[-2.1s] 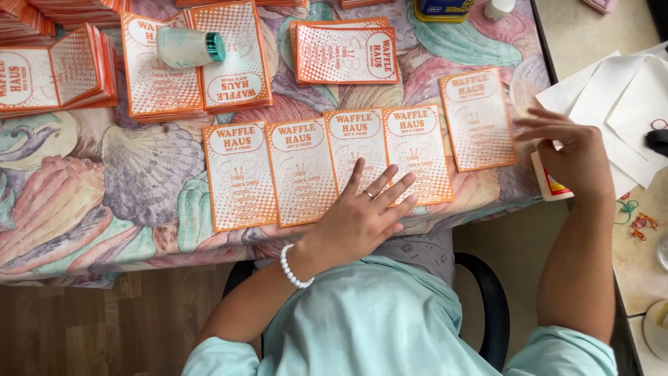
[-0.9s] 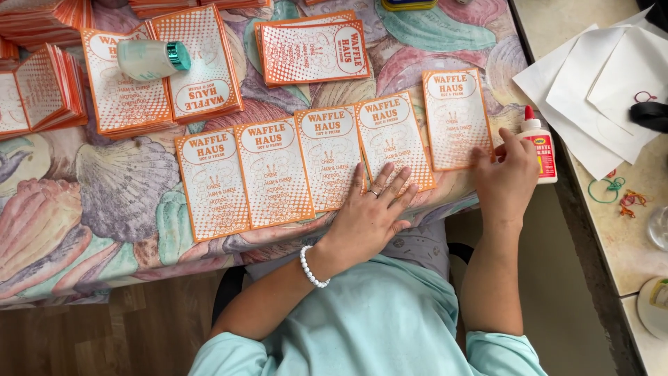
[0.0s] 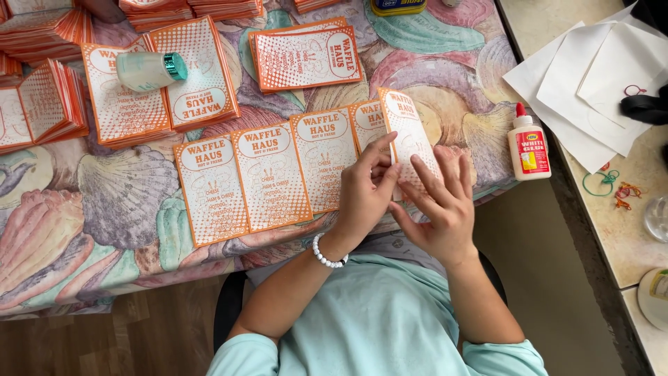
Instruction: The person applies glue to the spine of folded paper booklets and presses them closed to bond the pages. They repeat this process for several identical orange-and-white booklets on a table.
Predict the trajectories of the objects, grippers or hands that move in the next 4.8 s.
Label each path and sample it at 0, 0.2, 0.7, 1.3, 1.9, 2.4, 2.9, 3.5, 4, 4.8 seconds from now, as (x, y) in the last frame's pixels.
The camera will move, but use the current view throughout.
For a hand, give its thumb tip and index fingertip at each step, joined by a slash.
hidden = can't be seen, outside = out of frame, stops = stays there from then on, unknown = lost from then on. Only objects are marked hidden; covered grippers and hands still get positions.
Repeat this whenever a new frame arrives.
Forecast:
orange-and-white Waffle Haus paper booklet: (409, 136) (402, 137) (439, 130) (436, 129) (440, 126) stops
white glue bottle with red tip: (529, 148) (529, 148) (529, 148) (529, 148) (530, 146) (585, 140) (530, 151) (461, 164) (450, 165) (454, 167)
left hand: (394, 165)/(391, 131) (397, 164)/(396, 138) (394, 166)/(403, 152) (394, 174)/(395, 162) (392, 227)/(396, 188) (397, 233)/(401, 187) (404, 244)/(403, 187) (402, 243)/(402, 187) (405, 250)/(401, 185) (404, 251)/(403, 186)
right hand: (390, 199)/(400, 185) (419, 185)/(420, 167) (501, 170)/(510, 140) (444, 160)/(446, 142) (520, 158)/(552, 143) (567, 151)/(574, 170) (607, 170)/(635, 169) (461, 164)/(478, 158) (445, 166)/(468, 161) (451, 168)/(470, 162)

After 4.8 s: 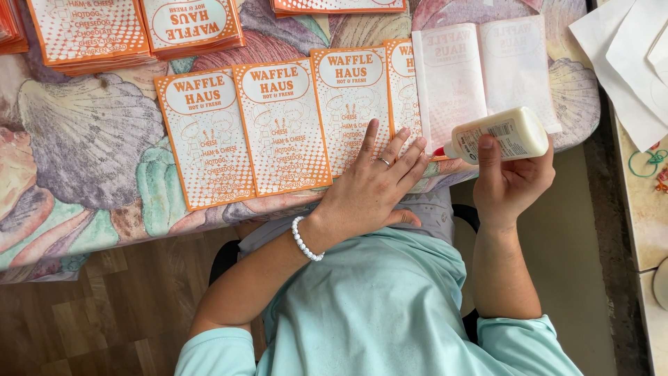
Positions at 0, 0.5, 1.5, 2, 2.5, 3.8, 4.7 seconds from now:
white glue bottle with red tip: (498, 137) (524, 132) (609, 126) (645, 124) (536, 140) (488, 127) (483, 89)
right hand: (490, 138)/(510, 132) (519, 132)/(540, 127) (613, 119)/(625, 124) (651, 117)/outside (536, 138)/(557, 134) (484, 124)/(500, 129) (477, 87)/(493, 83)

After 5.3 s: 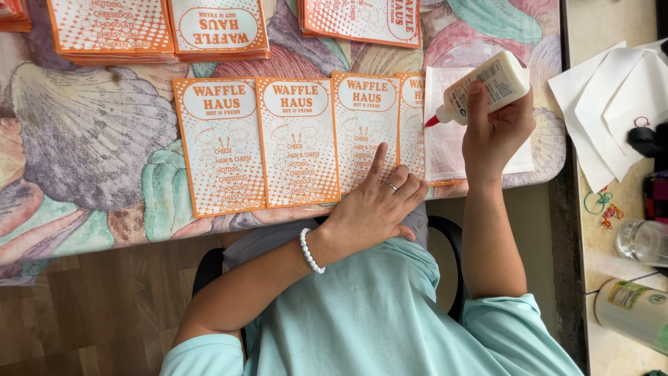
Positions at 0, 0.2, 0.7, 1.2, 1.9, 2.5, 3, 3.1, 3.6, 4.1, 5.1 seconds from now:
orange-and-white Waffle Haus paper booklet: (472, 123) (472, 123) (472, 123) (472, 123) (472, 123) (475, 140) (480, 145) (494, 143) (465, 194) (476, 208) (467, 197)
white glue bottle with red tip: (483, 89) (483, 72) (478, 42) (490, 13) (581, 169) (599, 164) stops
left hand: (415, 241)/(424, 181) (414, 239)/(424, 179) (416, 240)/(424, 181) (422, 241)/(418, 183) (410, 139)/(408, 138) (474, 70)/(521, 43) (488, 111)/(501, 99) (507, 121)/(518, 107) (476, 131)/(498, 157) (461, 208)/(473, 203) (467, 186)/(470, 183)
right hand: (483, 87)/(498, 79) (480, 67)/(490, 75) (474, 34)/(489, 47) outside/(502, 7) (578, 163)/(593, 173) (618, 186)/(627, 182) (614, 194)/(617, 190) (648, 210)/(640, 205) (493, 189)/(487, 138) (513, 221)/(554, 148) (510, 194)/(609, 137)

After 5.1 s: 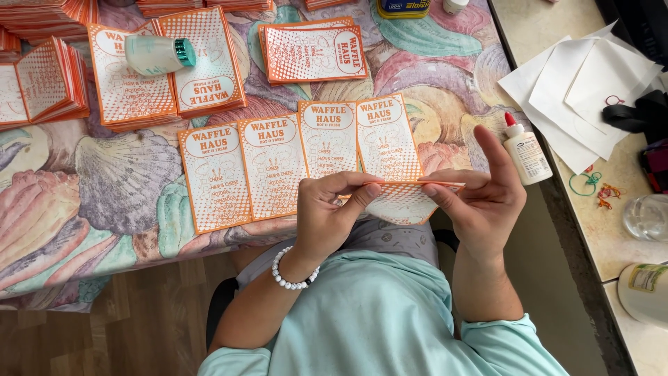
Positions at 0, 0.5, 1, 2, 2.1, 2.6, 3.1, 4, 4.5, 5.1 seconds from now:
orange-and-white Waffle Haus paper booklet: (405, 200) (402, 210) (386, 194) (375, 194) (371, 199) (373, 182) (406, 191) (410, 182) (397, 163) (391, 164)
left hand: (378, 185)/(381, 183) (369, 185)/(372, 183) (353, 173)/(356, 173) (342, 166)/(345, 167) (348, 170)/(352, 169) (329, 184)/(331, 178) (372, 175)/(370, 170) (341, 172)/(340, 172) (356, 176)/(360, 153) (368, 191)/(358, 160)
right hand: (427, 189)/(484, 128) (432, 187)/(489, 131) (417, 157)/(449, 113) (388, 146)/(398, 109) (357, 172)/(354, 149) (411, 200)/(418, 127) (416, 198)/(431, 129) (468, 160)/(507, 123) (417, 132)/(429, 98) (364, 171)/(365, 128)

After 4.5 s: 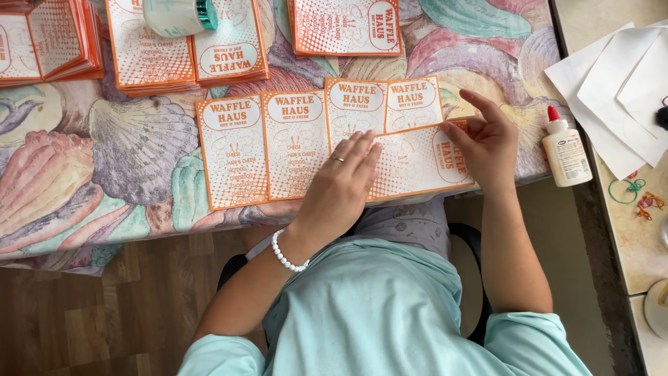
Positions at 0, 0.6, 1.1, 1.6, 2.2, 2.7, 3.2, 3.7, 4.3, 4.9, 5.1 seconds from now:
orange-and-white Waffle Haus paper booklet: (420, 161) (414, 161) (409, 162) (407, 163) (417, 163) (417, 163) (417, 163) (417, 163) (417, 163) (418, 176) (413, 197)
left hand: (376, 172)/(382, 148) (386, 188)/(377, 153) (382, 187)/(379, 154) (381, 190)/(379, 152) (384, 191)/(380, 157) (386, 191)/(383, 158) (385, 191)/(382, 158) (386, 193)/(384, 155) (385, 192)/(384, 155) (386, 201)/(384, 170) (389, 205)/(383, 176)
right hand: (445, 128)/(463, 91) (384, 167)/(389, 120) (445, 149)/(435, 118) (431, 164)/(417, 129) (452, 155)/(452, 114) (472, 153)/(467, 119) (464, 153)/(452, 123) (482, 145)/(480, 114) (462, 147)/(451, 116) (511, 170)/(488, 194) (434, 226)/(426, 218)

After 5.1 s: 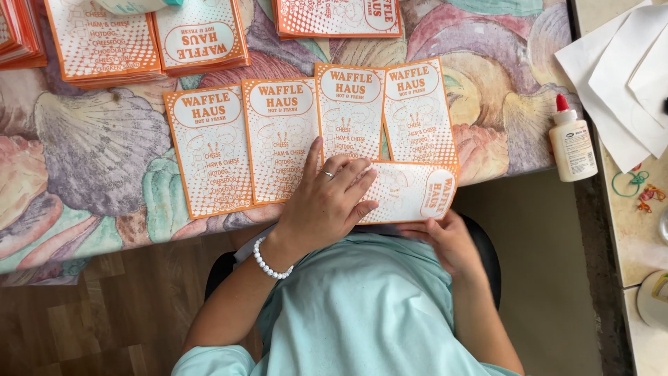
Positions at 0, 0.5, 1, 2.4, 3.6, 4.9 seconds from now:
orange-and-white Waffle Haus paper booklet: (404, 192) (504, 129) (506, 91) stops
orange-and-white Waffle Haus paper booklet: (417, 115) (417, 115) (417, 115) (426, 133) (454, 149) (437, 115)
orange-and-white Waffle Haus paper booklet: (350, 118) (344, 121) (326, 112) stops
left hand: (380, 206)/(373, 172) (353, 176)/(356, 156) (369, 171)/(378, 157) (408, 185)/(409, 182) (410, 173)/(433, 146) (384, 204)/(374, 165)
right hand: (425, 220)/(417, 209) (527, 145)/(542, 109) (527, 95)/(544, 65) (480, 179)/(479, 184) (484, 173)/(462, 197) (485, 154)/(478, 147)

